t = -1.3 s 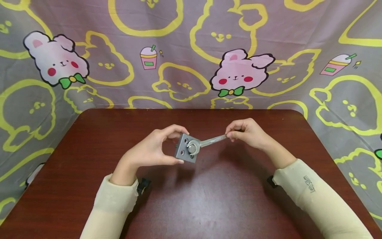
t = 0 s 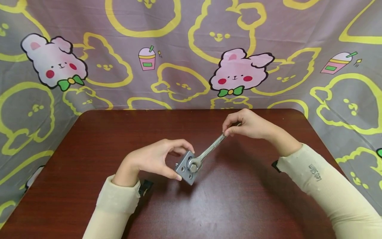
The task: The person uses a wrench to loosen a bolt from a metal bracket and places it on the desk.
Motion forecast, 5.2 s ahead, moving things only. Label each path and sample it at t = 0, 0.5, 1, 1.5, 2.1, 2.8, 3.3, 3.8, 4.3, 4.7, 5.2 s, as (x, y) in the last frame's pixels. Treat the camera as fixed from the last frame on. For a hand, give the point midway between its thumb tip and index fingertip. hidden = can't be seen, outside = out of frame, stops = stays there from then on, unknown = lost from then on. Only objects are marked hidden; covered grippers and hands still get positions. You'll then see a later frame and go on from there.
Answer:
gray square metal bracket: (187, 167) (185, 162) (177, 154) (177, 153) (177, 148) (183, 148) (186, 144) (190, 146) (193, 149) (192, 146) (192, 143)
silver combination wrench: (211, 147) (219, 137) (228, 140) (227, 146) (223, 148) (224, 146) (230, 145) stops
silver hex bolt: (192, 167) (187, 162) (179, 154) (179, 153) (180, 148) (185, 148) (188, 144) (191, 146) (193, 149) (193, 146) (191, 146)
left hand: (187, 166) (182, 161) (175, 154) (174, 153) (176, 149) (181, 150) (185, 146) (192, 147) (194, 150) (194, 147) (194, 145)
right hand: (225, 135) (235, 128) (243, 133) (239, 138) (237, 146) (237, 143) (232, 137) (207, 145) (197, 147) stops

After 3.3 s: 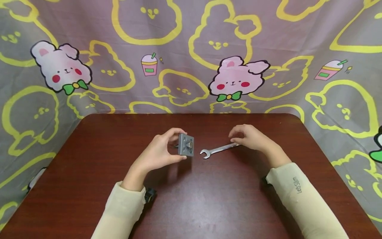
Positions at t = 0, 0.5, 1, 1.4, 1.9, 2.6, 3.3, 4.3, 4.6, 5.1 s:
gray square metal bracket: (186, 145) (190, 147) (192, 150) (192, 147) stops
left hand: (185, 147) (192, 148) (194, 151) (193, 148) (194, 146) stops
right hand: (231, 140) (207, 147) (196, 148) (197, 146) (198, 148) (198, 146) (198, 145) (197, 147) (199, 147) (201, 147)

